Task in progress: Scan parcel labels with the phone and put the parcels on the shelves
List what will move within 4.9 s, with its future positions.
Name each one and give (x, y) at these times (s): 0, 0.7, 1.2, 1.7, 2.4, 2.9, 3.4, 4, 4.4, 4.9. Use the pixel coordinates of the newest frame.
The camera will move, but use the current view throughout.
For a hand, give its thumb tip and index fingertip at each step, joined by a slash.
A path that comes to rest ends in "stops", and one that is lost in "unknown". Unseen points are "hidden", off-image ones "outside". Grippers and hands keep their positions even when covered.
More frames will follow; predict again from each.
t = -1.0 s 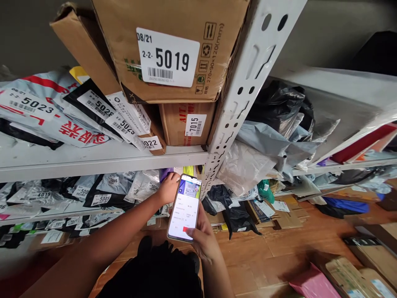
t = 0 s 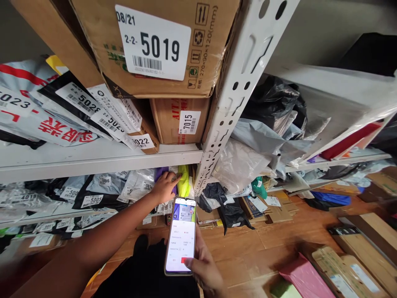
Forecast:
smartphone: (181, 236) (181, 238) (187, 240) (197, 236) (191, 231) (181, 203) (182, 197) stops
neon yellow-green mailer bag: (184, 181) (184, 181) (184, 181) (181, 184) (178, 187) (175, 171) (174, 170) (172, 171) stops
right hand: (186, 263)/(187, 215) (185, 265)/(187, 217) (195, 272)/(193, 222) (206, 262)/(202, 227) (197, 247)/(196, 217) (189, 206)/(186, 193) (192, 197)/(187, 188) (192, 196)/(186, 186) (193, 196)/(188, 187) (195, 195)/(188, 186)

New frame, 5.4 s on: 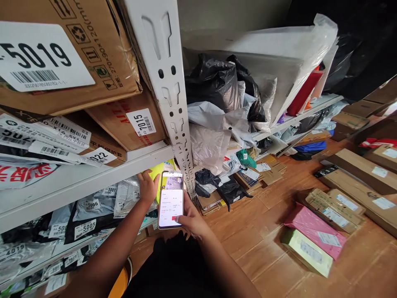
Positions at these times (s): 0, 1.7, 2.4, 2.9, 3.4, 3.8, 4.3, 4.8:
smartphone: (171, 199) (212, 235) (218, 242) (190, 228) (186, 215) (187, 213) (195, 215) (207, 218)
neon yellow-green mailer bag: (158, 176) hidden (159, 188) (153, 196) stops
white mailer with blue logo: hidden hidden (175, 188) (168, 186) (168, 182) (168, 182) (169, 186) (172, 188)
right hand: (174, 221)/(175, 189) (220, 248)/(217, 218) (225, 259)/(224, 225) (198, 224)/(187, 211) (196, 204)/(184, 200) (197, 201)/(185, 199) (206, 236)/(195, 200) (218, 240)/(210, 201)

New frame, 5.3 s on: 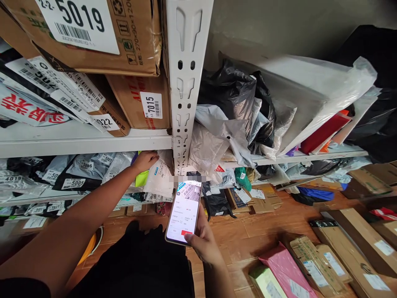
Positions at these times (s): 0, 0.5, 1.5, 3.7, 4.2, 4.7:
smartphone: (184, 212) (188, 214) (176, 217) (195, 244) (181, 225) (118, 278)
purple mailer bag: (135, 158) (135, 158) (135, 158) (158, 158) (153, 159) (153, 159)
neon yellow-green mailer bag: (142, 178) (142, 178) (148, 175) (164, 165) stops
white mailer with blue logo: (160, 175) (160, 176) (163, 173) (171, 173) stops
left hand: (158, 156)/(153, 162) (158, 156)/(153, 162) (161, 154)/(159, 159) (159, 161)/(154, 160) (157, 212)/(162, 202) (101, 271)/(133, 252)
right hand: (185, 235)/(191, 199) (188, 232)/(195, 200) (177, 240)/(182, 204) (196, 263)/(204, 233) (179, 226)/(187, 215) (114, 274)/(129, 257)

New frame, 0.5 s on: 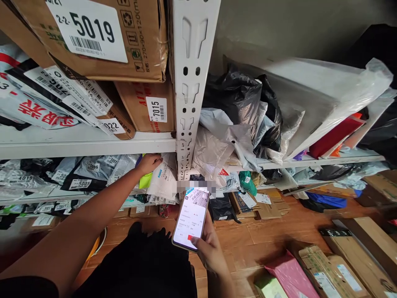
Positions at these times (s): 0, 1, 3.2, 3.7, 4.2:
smartphone: (191, 219) (179, 221) (198, 249) (184, 230) (121, 281)
purple mailer bag: (139, 161) (139, 161) (162, 161) (157, 161) (157, 161)
neon yellow-green mailer bag: (146, 180) (151, 177) (168, 167) stops
white mailer with blue logo: (164, 179) (166, 176) (175, 175) stops
left hand: (161, 159)/(157, 164) (164, 157)/(163, 161) (163, 163)/(158, 162) (160, 215)/(165, 204) (105, 273)/(136, 255)
right hand: (191, 237)/(198, 204) (180, 244)/(185, 208) (199, 270)/(208, 239) (182, 230)/(190, 219) (117, 277)/(132, 260)

